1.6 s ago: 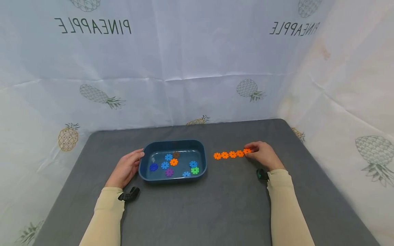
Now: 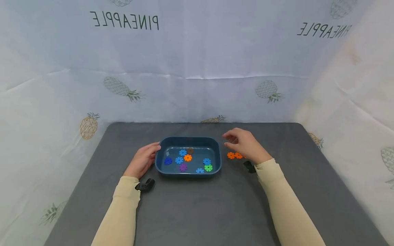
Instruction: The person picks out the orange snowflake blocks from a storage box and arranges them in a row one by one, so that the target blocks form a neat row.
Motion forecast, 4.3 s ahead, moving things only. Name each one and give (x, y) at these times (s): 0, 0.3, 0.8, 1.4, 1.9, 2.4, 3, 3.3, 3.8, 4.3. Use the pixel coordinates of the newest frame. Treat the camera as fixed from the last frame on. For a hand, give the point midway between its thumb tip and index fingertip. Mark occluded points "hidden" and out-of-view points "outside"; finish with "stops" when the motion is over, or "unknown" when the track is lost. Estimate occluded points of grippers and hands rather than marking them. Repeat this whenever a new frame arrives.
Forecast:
orange snowflake block: (188, 158) (188, 158) (188, 158) (187, 159) (187, 159) (186, 159) (186, 160) (187, 158) (189, 148) (206, 142)
right hand: (225, 143) (198, 146) (186, 159) (187, 162) (186, 162) (186, 163) (183, 162) (185, 162) (187, 153) (205, 144)

